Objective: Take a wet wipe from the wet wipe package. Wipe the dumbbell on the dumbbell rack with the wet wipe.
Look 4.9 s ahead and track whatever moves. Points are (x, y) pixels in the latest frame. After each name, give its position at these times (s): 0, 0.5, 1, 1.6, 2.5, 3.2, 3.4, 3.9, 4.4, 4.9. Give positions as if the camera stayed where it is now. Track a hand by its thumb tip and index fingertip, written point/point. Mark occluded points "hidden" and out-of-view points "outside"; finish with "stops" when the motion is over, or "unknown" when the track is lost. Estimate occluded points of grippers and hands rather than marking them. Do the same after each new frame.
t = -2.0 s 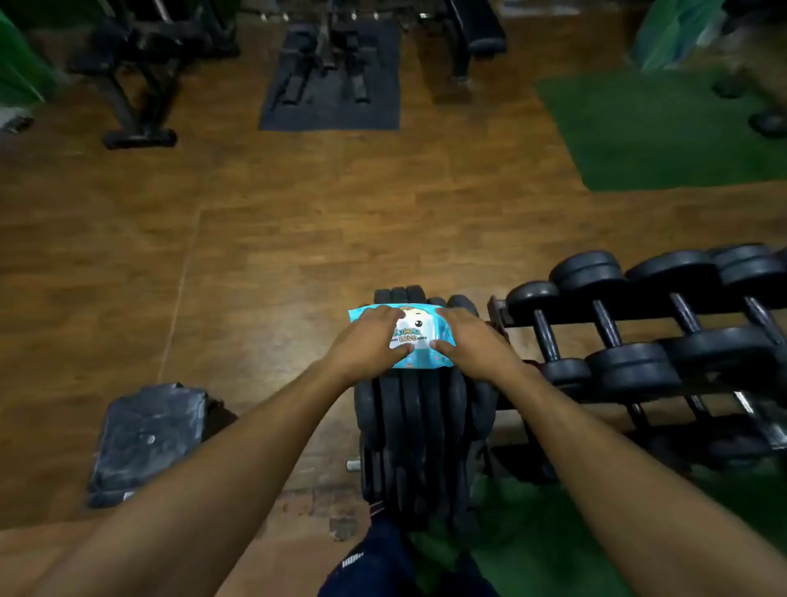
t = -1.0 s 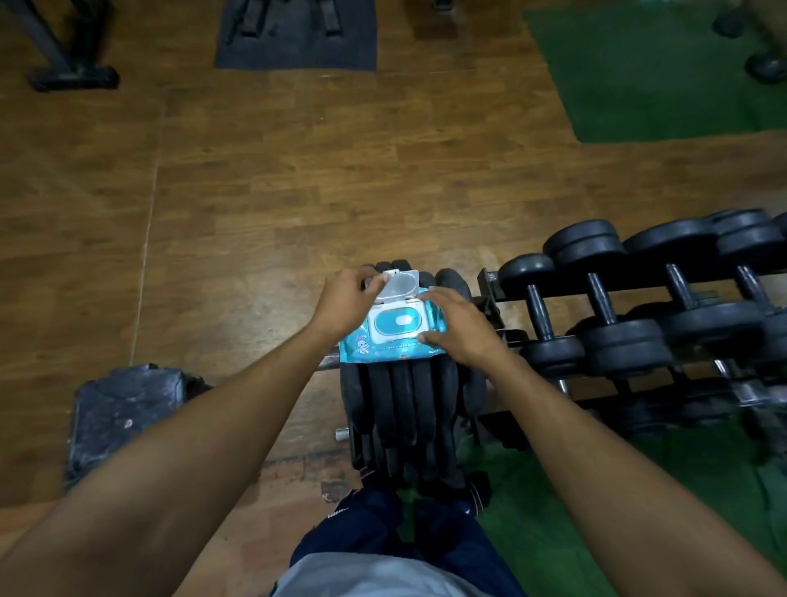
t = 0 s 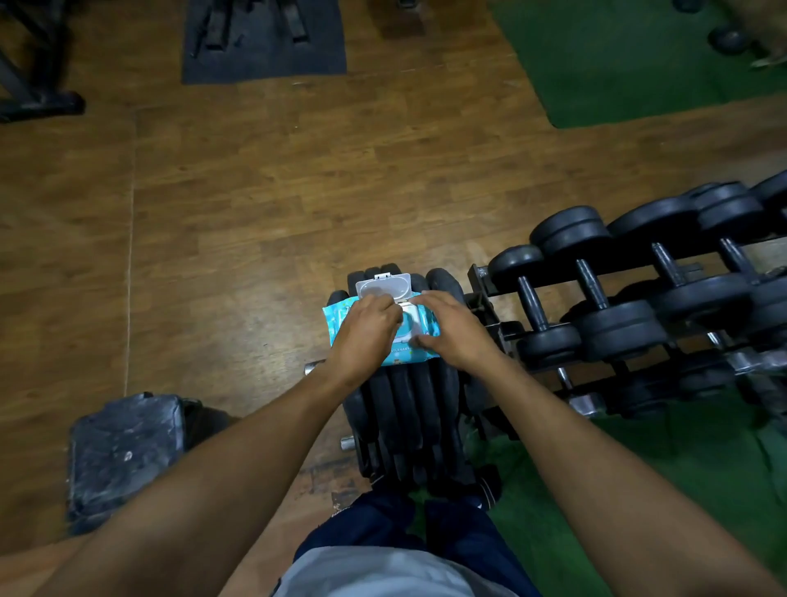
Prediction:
white wet wipe: hidden hidden (392, 317) (385, 311) (416, 280) (483, 326) (514, 334) (597, 346) (626, 326) (590, 293)
left hand: (390, 325)/(390, 328) (394, 322)/(390, 323) (382, 310)/(382, 316) (367, 284)/(373, 291) (378, 210)/(378, 213) (467, 331)/(467, 333) (505, 343)/(506, 340) (578, 353)/(592, 348) (576, 373)/(585, 370) (571, 332)/(539, 337)
right hand: (413, 339)/(415, 297) (413, 340)/(415, 296) (413, 340)/(414, 296) (412, 342)/(416, 296) (421, 335)/(427, 307) (495, 319)/(493, 310) (525, 329)/(523, 319) (601, 353)/(587, 332) (639, 329)/(619, 312) (603, 283)/(579, 282)

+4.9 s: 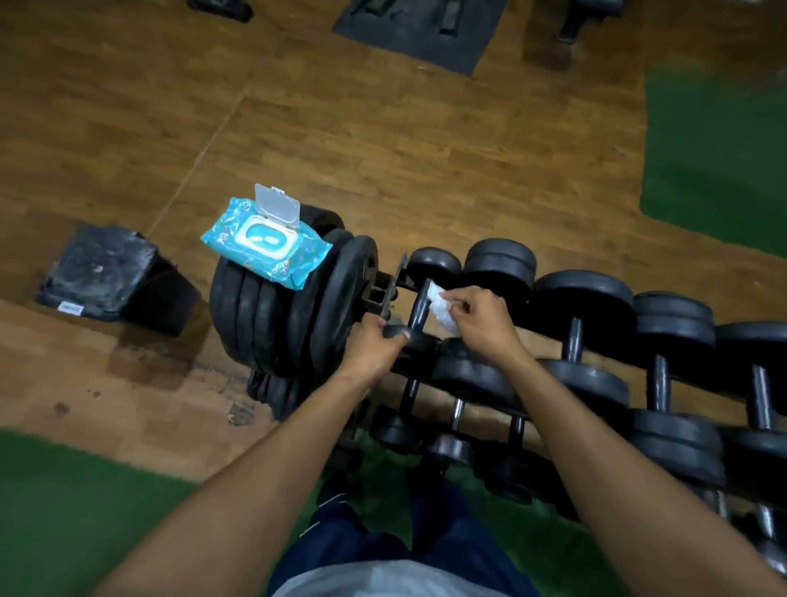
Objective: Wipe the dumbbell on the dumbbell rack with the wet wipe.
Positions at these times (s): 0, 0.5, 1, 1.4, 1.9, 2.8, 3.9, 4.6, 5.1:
white wet wipe: (443, 308) (433, 309) (409, 307) (414, 295) (426, 283) (438, 299) (423, 286) hidden hidden
left hand: (407, 332)/(385, 326) (431, 343)/(378, 323) stops
right hand: (456, 303)/(442, 294) (440, 303)/(423, 294) (425, 318)/(413, 317) (432, 312)/(416, 308) (442, 295)/(431, 287) (440, 303)/(433, 296) (437, 287)/(433, 292) (418, 287)/(419, 291) (408, 321)/(406, 330)

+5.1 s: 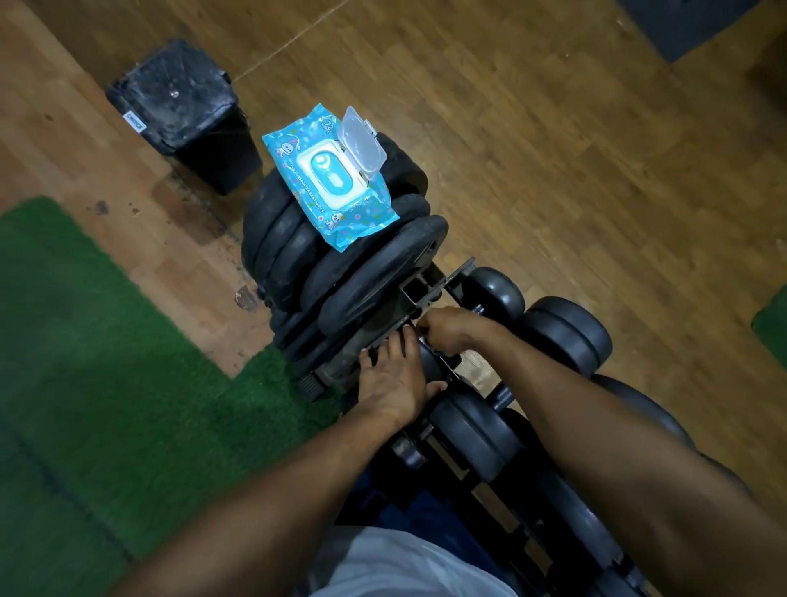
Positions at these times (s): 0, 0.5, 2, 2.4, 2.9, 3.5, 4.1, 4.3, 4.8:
white wet wipe: hidden (450, 361) (481, 326) (445, 359) (509, 366) (507, 383) (519, 379) (526, 366) (546, 378)
left hand: (445, 379)/(404, 321) (446, 380)/(405, 323) (446, 380)/(405, 325) (446, 380)/(407, 325) (446, 381)/(406, 329) (510, 461)/(479, 375) stops
right hand: (435, 337)/(428, 343) (454, 365)/(451, 362) (474, 322)/(478, 317) (442, 362)/(442, 361) (523, 371)/(514, 361) (522, 399)/(502, 383) (516, 399)/(521, 388) (537, 394)/(530, 367) (544, 395)/(533, 373)

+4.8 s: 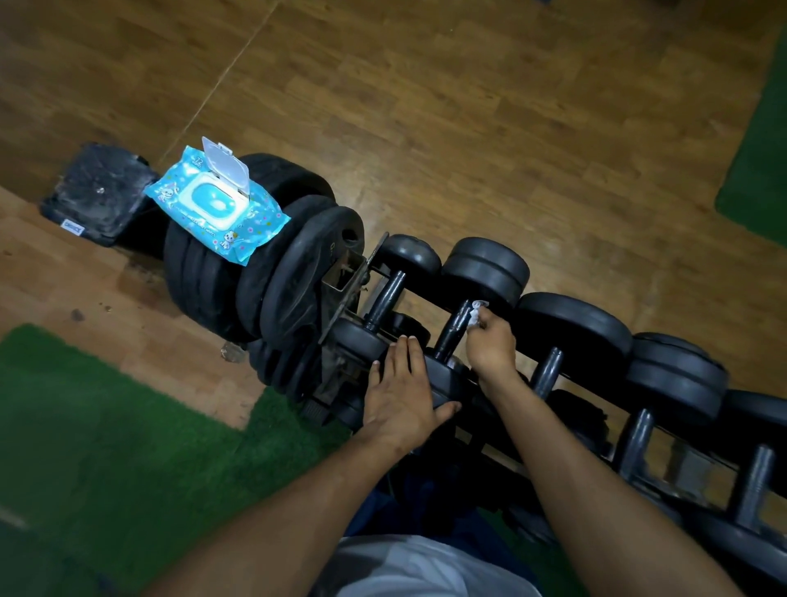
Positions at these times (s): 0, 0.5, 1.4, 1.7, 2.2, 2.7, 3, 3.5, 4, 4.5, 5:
white wet wipe: (476, 313) (465, 338) (446, 323) (459, 325) (454, 339) (450, 353) (457, 358) (467, 339) (471, 357) (459, 357) (478, 327)
left hand: (459, 399)/(410, 332) (460, 401)/(410, 332) (459, 401)/(411, 332) (459, 399)/(411, 332) (459, 399)/(409, 331) (458, 399)/(410, 332) (459, 400)/(411, 333) (458, 401)/(410, 333) (458, 401)/(408, 334) (456, 402)/(408, 338) (477, 403)/(442, 342)
right hand: (478, 329)/(465, 313) (471, 340)/(458, 339) (470, 332)/(460, 323) (469, 332)/(466, 340) (436, 326)/(447, 329) (450, 357)/(445, 361) (460, 363)/(454, 360) (470, 344)/(460, 331) (479, 365)/(474, 356) (469, 363)/(465, 357) (483, 337)/(479, 321)

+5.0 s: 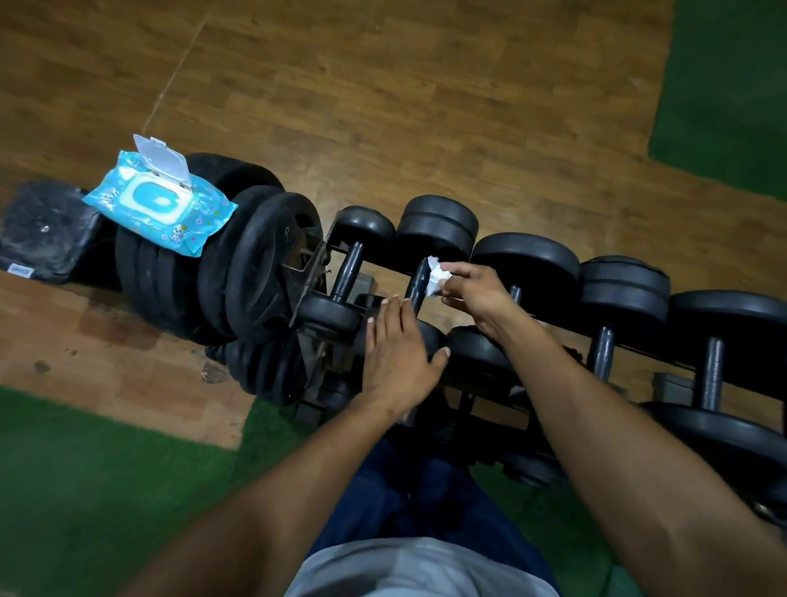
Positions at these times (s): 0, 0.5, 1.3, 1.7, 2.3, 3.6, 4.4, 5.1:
white wet wipe: (437, 277) (503, 315) (502, 324) (501, 324) (522, 303) (516, 337) (509, 311) (505, 328)
left hand: (446, 344)/(404, 294) (526, 353)/(470, 318) (534, 355)/(464, 315) (532, 355)/(464, 314) (534, 355)/(466, 315) (546, 357)/(485, 320) (549, 356)/(488, 326) (545, 356)/(471, 317)
right hand: (442, 285)/(437, 272) (516, 319)/(501, 311) (511, 325)/(495, 323) (511, 322)/(495, 319) (535, 306)/(522, 299) (520, 347)/(517, 343) (523, 339)/(507, 327) (513, 332)/(502, 325)

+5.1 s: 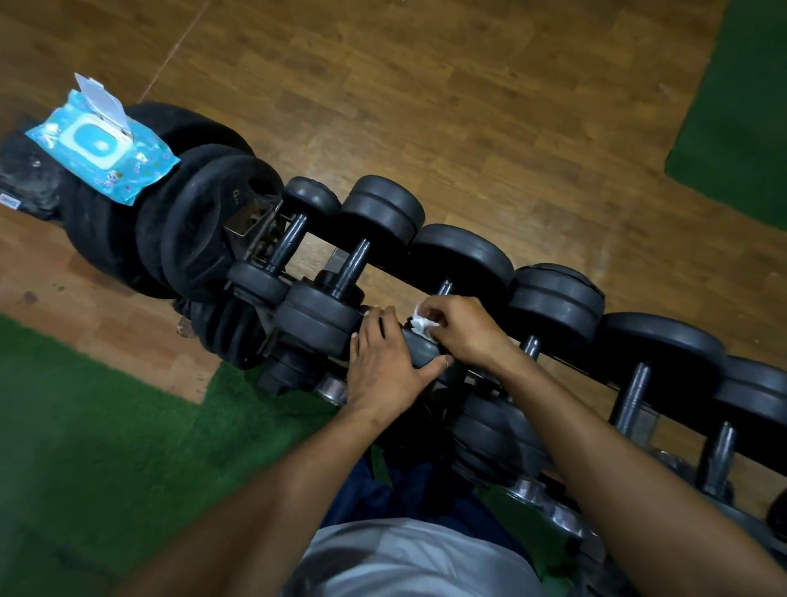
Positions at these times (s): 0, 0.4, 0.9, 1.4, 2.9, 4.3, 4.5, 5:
white wet wipe: (423, 322) (423, 311) (423, 297) (422, 284) (441, 321) (431, 330) (426, 324) (420, 294)
right hand: (429, 328)/(421, 319) (414, 327)/(415, 334) (422, 328)/(423, 333) (439, 285)/(439, 282) (437, 316)/(444, 322) (418, 329)/(436, 337) (417, 322)/(438, 326) (431, 311)/(424, 304)

